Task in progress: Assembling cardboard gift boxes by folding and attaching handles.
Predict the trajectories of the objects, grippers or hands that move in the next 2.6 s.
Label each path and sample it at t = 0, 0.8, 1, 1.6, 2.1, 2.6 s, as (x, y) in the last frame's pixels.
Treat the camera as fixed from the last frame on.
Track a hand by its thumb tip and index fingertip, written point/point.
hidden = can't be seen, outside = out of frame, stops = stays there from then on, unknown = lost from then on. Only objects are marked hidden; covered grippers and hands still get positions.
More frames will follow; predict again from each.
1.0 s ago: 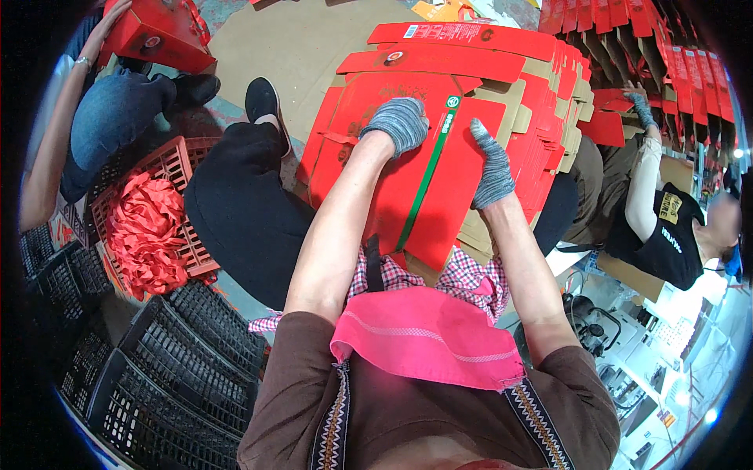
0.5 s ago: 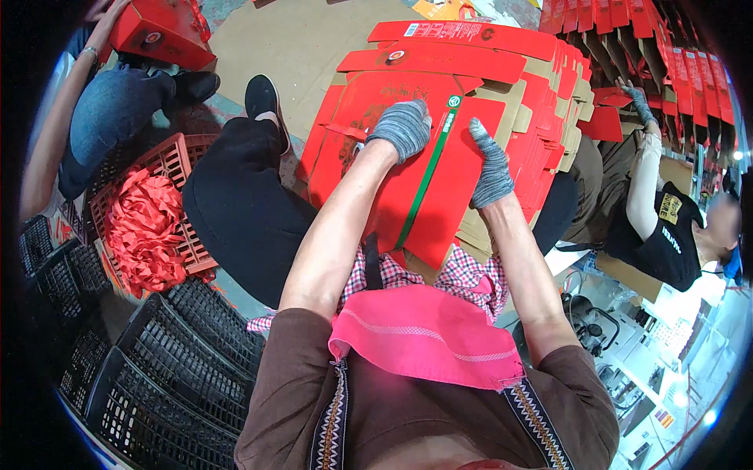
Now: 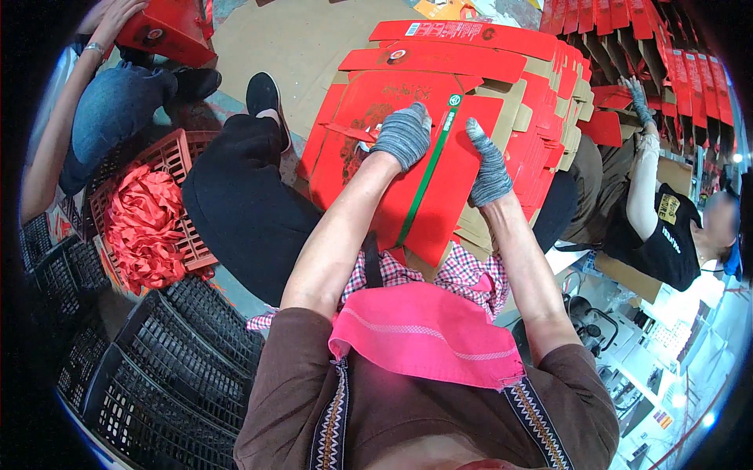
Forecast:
red ribbon handle: (355, 134) (352, 140) (349, 140) (348, 153) (390, 177) (303, 244)
left hand: (428, 119)/(419, 118) (426, 120)/(423, 121) (426, 120)/(425, 122) (417, 124)/(413, 122) (356, 236)/(346, 240) (248, 336)/(237, 321)

